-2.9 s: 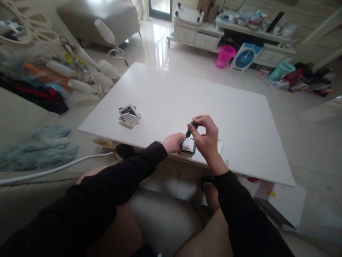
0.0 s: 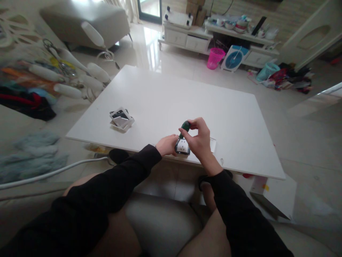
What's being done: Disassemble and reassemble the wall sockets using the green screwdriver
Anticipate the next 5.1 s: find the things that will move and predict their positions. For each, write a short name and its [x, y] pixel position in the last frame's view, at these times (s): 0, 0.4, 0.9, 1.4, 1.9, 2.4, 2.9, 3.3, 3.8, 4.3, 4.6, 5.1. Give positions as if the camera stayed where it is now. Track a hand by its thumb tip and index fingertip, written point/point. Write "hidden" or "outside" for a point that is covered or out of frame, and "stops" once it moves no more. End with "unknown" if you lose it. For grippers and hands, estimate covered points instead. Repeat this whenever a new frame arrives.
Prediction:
green screwdriver: [183, 131] [191, 128] [181, 127] [166, 132] [165, 134] [166, 133] [161, 127] stops
white square cover frame: [213, 145] [213, 145] [213, 145] [207, 142] [204, 144] [203, 145] [201, 139] [196, 131] [189, 131] [186, 134] [185, 145] [182, 146]
left hand: [176, 156]/[180, 142] [180, 153]/[185, 129] [181, 131]/[180, 131] [162, 135]/[161, 135] [161, 138]/[161, 136] [159, 139]/[162, 135] [156, 135]/[157, 132] [169, 132]/[171, 126] [179, 132]/[179, 131] [187, 145]/[181, 134] [180, 154]/[182, 138] [176, 155]/[180, 144]
right hand: [181, 129]/[187, 125] [195, 123]/[201, 118] [198, 126]/[201, 124] [206, 149]/[204, 146] [203, 149]/[200, 148] [203, 150]/[202, 148] [206, 142]/[203, 142] [201, 134]/[205, 132] [197, 130]/[198, 131] [190, 138]/[195, 130] [188, 154]/[184, 135] [186, 155]/[182, 142]

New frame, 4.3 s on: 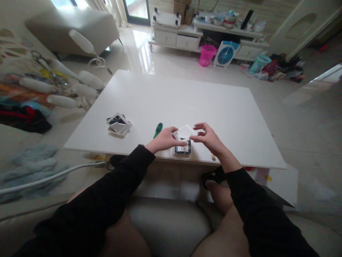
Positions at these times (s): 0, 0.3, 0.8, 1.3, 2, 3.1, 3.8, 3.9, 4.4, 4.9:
five-hole wall socket in white box: [183, 148] [183, 148] [183, 147] [183, 147] [183, 147] [182, 148] [180, 147] [179, 148] [197, 136] [218, 131]
white square cover frame: [185, 133] [185, 144] [182, 146] [182, 146] [182, 147] [182, 147] [181, 147] [179, 147] [198, 134] [219, 128]
left hand: [187, 145]/[180, 134] [181, 154]/[182, 137] [178, 155]/[180, 143] [178, 156]/[178, 144] [178, 157]/[178, 144] [179, 158]/[179, 144] [169, 154]/[175, 138] [168, 150]/[172, 138] [174, 148]/[176, 140] [178, 148]/[180, 140]
right hand: [190, 137]/[193, 128] [189, 153]/[183, 135] [187, 154]/[182, 142] [186, 156]/[184, 143] [185, 156]/[184, 145] [185, 156]/[182, 141] [183, 159]/[180, 137] [180, 159]/[174, 144] [199, 141]/[192, 136] [215, 135]/[215, 126]

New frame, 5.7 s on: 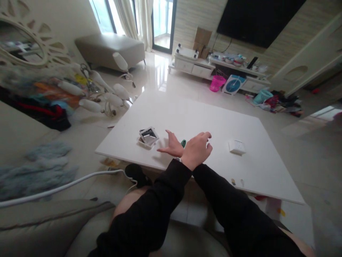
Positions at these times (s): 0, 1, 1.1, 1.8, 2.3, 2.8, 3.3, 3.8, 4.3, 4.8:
socket box with black inner module: [148, 139] [200, 148] [204, 148] [201, 162] stops
white square cover frame: [149, 136] hidden hidden [203, 158] [205, 157] [207, 155] [208, 155] [213, 155] [222, 151] [229, 151]
white switch rocker plate: [148, 140] hidden hidden [201, 162] [202, 162] [202, 161] [203, 161] [203, 160] [208, 155] [209, 152]
left hand: [208, 144]/[211, 139] [204, 141]/[207, 139] [204, 141]/[207, 139] [200, 147]/[201, 146] [194, 160]/[194, 153] [195, 160]/[196, 155] [195, 159]/[195, 159] [200, 158]/[199, 158] [207, 160]/[206, 149] [209, 150]/[210, 145]

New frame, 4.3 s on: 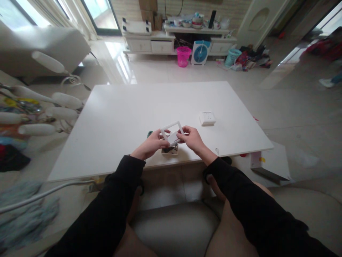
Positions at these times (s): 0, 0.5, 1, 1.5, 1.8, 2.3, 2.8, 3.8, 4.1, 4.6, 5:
white square cover frame: [173, 133] [176, 132] [174, 135] [193, 135] [189, 140] [183, 146] stops
left hand: [170, 146]/[170, 133] [169, 135]/[172, 129] [174, 139]/[172, 133] [170, 139]/[167, 131] [171, 139]/[167, 132] [173, 141]/[170, 134] [177, 142]/[173, 138] [177, 142]/[175, 137] [174, 139]/[172, 138] [179, 137]/[175, 138] [177, 137]/[172, 142]
right hand: [175, 134]/[178, 134] [174, 133]/[180, 133] [173, 134]/[176, 132] [197, 132]/[198, 131] [194, 138]/[195, 138] [185, 136]/[184, 137] [175, 137]/[178, 136] [173, 137]/[179, 135] [173, 135]/[177, 135] [177, 137]/[178, 133] [177, 135]/[179, 134]

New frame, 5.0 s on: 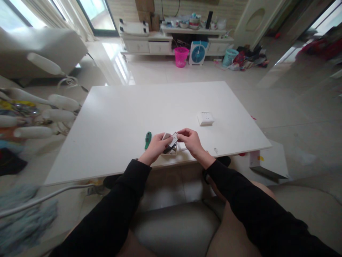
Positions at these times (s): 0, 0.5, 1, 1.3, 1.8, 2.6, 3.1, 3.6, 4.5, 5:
small white slotted socket faceplate: [173, 141] [174, 141] [173, 139] [172, 140] [171, 141] [171, 142] [171, 142] [172, 142] [182, 137] [181, 137]
left hand: [176, 138]/[170, 142] [176, 138]/[173, 142] [176, 137]/[174, 140] [174, 138]/[172, 140] [174, 136]/[173, 139] [175, 136]/[173, 138] [175, 136]/[173, 139] [175, 136]/[173, 140] [172, 136]/[172, 134] [175, 136]/[169, 133]
right hand: [176, 135]/[177, 134] [176, 136]/[178, 135] [176, 134]/[177, 134] [174, 135]/[175, 134] [174, 135]/[173, 134] [173, 135]/[173, 134] [174, 135]/[174, 134] [173, 135]/[173, 135] [181, 130]/[180, 130] [182, 130]/[181, 130]

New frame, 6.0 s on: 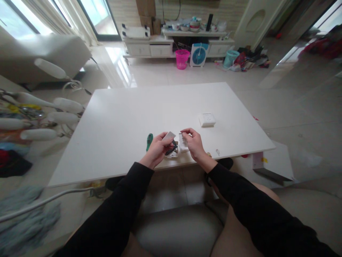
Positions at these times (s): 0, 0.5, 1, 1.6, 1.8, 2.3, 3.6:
right hand: [182, 133]/[181, 133] [182, 133]/[181, 133] [182, 133]/[180, 133] [181, 134]/[180, 134] [181, 134]/[181, 135] [180, 134]/[181, 134] [174, 138]/[178, 134]

